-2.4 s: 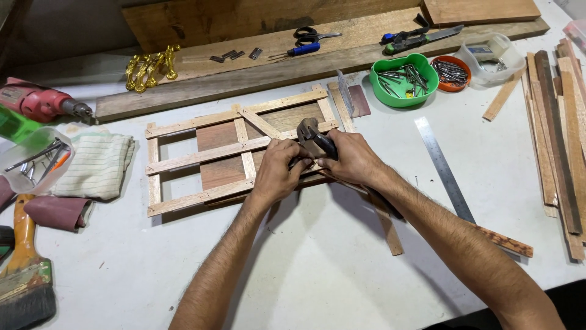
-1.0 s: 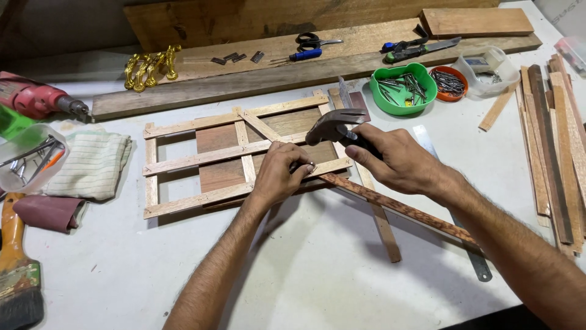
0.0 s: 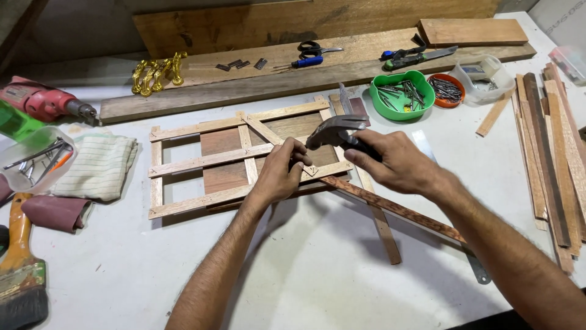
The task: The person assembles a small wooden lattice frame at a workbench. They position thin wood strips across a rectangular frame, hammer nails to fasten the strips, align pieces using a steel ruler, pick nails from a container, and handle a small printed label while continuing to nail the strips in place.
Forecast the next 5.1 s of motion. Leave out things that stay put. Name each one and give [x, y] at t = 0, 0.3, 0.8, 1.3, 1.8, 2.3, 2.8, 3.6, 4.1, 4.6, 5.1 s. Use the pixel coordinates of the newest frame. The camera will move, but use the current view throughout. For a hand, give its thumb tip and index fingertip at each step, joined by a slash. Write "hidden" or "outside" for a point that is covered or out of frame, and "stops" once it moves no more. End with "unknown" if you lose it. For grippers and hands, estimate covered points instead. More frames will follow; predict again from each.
claw hammer with black handle: [368, 148] [361, 154] [352, 166] [415, 159] [442, 185] [448, 193] [480, 182] stops
reddish mottled wood strip: [403, 212] [403, 212] [403, 212] [403, 212] [403, 212] [403, 212] [418, 225] [443, 223] [415, 142] [265, 106] [225, 91]
left hand: [298, 165]/[305, 154] [299, 165]/[305, 154] [301, 164]/[304, 154] [332, 160]/[333, 156] [446, 163]/[455, 153] [448, 169]/[455, 149] [335, 171]/[331, 148] [300, 188]/[301, 167] [290, 180]/[283, 153] [163, 152]/[159, 133] [145, 104]/[139, 92]
right hand: [351, 155]/[350, 155] [346, 159]/[349, 160] [340, 171]/[346, 170] [404, 162]/[413, 157] [468, 182]/[476, 174] [454, 176]/[463, 164] [353, 201]/[357, 183] [379, 217]/[366, 201] [331, 167]/[316, 153] [277, 112]/[267, 97] [249, 88]/[243, 76]

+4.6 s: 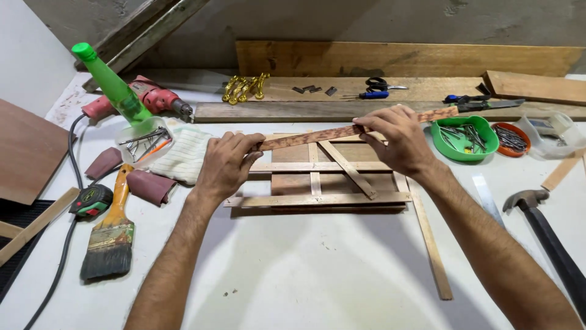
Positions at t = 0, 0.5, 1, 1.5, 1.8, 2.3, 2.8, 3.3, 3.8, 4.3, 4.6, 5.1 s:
reddish mottled wood strip: [348, 131] [302, 110] [295, 112] [298, 116] stops
wooden lattice frame: [315, 168] [315, 168] [315, 168] [315, 165] [317, 165] [319, 166] [321, 174] [329, 172] [331, 175] [331, 184] [325, 186] [325, 186]
left hand: [262, 156]/[262, 140] [244, 115]/[241, 106] [248, 123]/[245, 109] [299, 174]/[295, 159] [301, 172]/[298, 162] [301, 172]/[299, 161] [308, 184]/[291, 160] [309, 182]/[292, 156] [306, 187]/[292, 168] [306, 196]/[295, 176] [356, 187]/[347, 169] [450, 189]/[443, 170]
right hand: [363, 137]/[357, 124] [330, 114]/[327, 104] [331, 122]/[331, 109] [366, 178]/[370, 173] [370, 185]/[370, 180] [373, 187]/[373, 181] [377, 184]/[393, 180] [387, 181]/[405, 178] [394, 187]/[405, 181] [402, 196]/[408, 192] [447, 190]/[456, 189] [519, 208]/[526, 206]

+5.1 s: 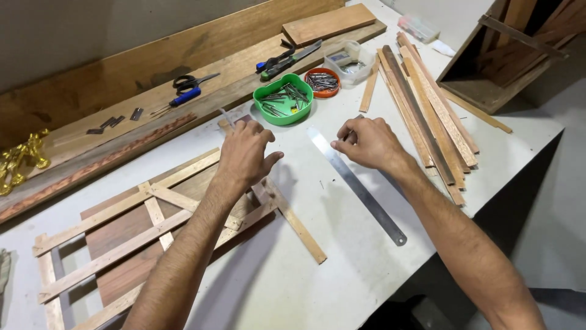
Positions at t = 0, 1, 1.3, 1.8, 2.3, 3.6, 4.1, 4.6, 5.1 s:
small sandpaper piece with printed back: [234, 121] [257, 101] [238, 106] [155, 211] [132, 228] [152, 213] [177, 215] [174, 199] [203, 221]
left hand: [281, 159]/[269, 144] [235, 84]/[238, 74] [201, 98]/[199, 79] [144, 216]/[128, 191] [118, 225]/[123, 218] [141, 221]/[133, 210] [191, 233]/[175, 213] [171, 219]/[173, 205] [200, 240]/[198, 226]
right hand: [337, 147]/[344, 140] [278, 97]/[271, 98] [252, 112]/[246, 126] [169, 213]/[126, 193] [135, 219]/[132, 215] [158, 205]/[150, 169] [207, 215]/[186, 203] [208, 199]/[177, 195] [230, 232]/[205, 216]

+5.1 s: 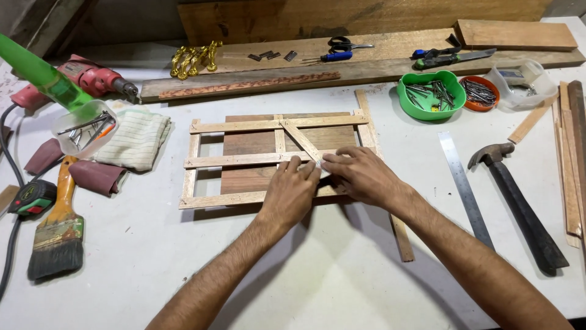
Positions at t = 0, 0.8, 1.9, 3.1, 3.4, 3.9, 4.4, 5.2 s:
small sandpaper piece with printed back: [320, 168] [304, 135] [312, 142] [313, 113] [319, 103] [313, 123] [304, 135] [317, 149]
left hand: [309, 181]/[313, 170] [287, 152]/[295, 142] [299, 155]/[303, 144] [301, 104]/[302, 113] [296, 84]/[320, 93] [289, 134]/[293, 126] [292, 134]/[295, 133] [302, 165]/[306, 153]
right hand: [336, 189]/[323, 164] [318, 156]/[308, 136] [328, 156]/[317, 141] [327, 103]/[322, 108] [345, 83]/[330, 100] [354, 128]/[331, 120] [316, 142]/[309, 126] [329, 166]/[320, 146]

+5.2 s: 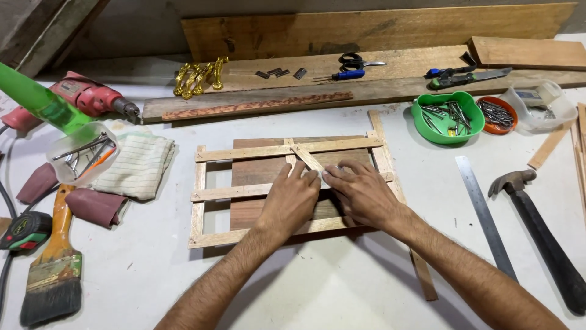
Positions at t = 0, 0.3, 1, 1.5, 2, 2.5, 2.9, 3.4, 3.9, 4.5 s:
wooden lattice frame: [294, 187] [294, 187] [294, 187] [294, 187] [294, 187] [294, 187] [294, 187] [289, 177] [292, 160] [299, 173]
small sandpaper piece with printed back: [323, 179] [304, 160] [343, 174] [444, 172] [456, 168] [456, 163] stops
left hand: [306, 195]/[310, 181] [288, 175]/[294, 164] [334, 182]/[331, 183] [437, 168]/[430, 159] [451, 167]/[440, 160] [425, 167]/[414, 154] [308, 175]/[299, 160] [252, 192]/[251, 178] [251, 181]/[247, 165] [266, 188]/[265, 175]
right hand: [336, 196]/[325, 174] [318, 175]/[308, 158] [356, 184]/[348, 173] [469, 179]/[473, 167] [482, 169]/[487, 160] [448, 160]/[455, 148] [341, 180]/[342, 168] [341, 180]/[341, 172] [348, 166]/[348, 157] [354, 181]/[351, 170]

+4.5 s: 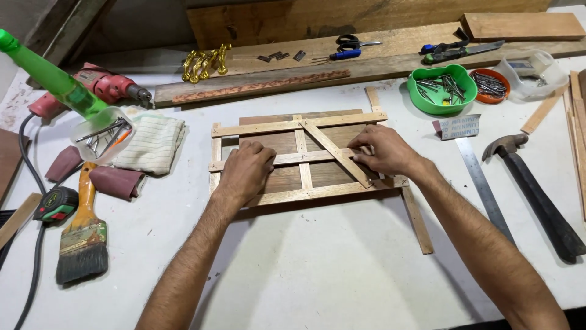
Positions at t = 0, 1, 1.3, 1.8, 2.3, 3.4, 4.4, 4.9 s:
wooden lattice frame: [302, 158] [277, 154] stops
thin pale wood strip: hidden outside outside outside outside outside outside [442, 105]
left hand: [272, 168]/[271, 156] [552, 187]/[562, 170] [579, 215]/outside [585, 215]/outside [579, 223]/outside [585, 233]/outside outside [447, 138]/[453, 105]
right hand: [355, 157]/[352, 148] outside outside outside outside outside outside [478, 152]/[500, 159]

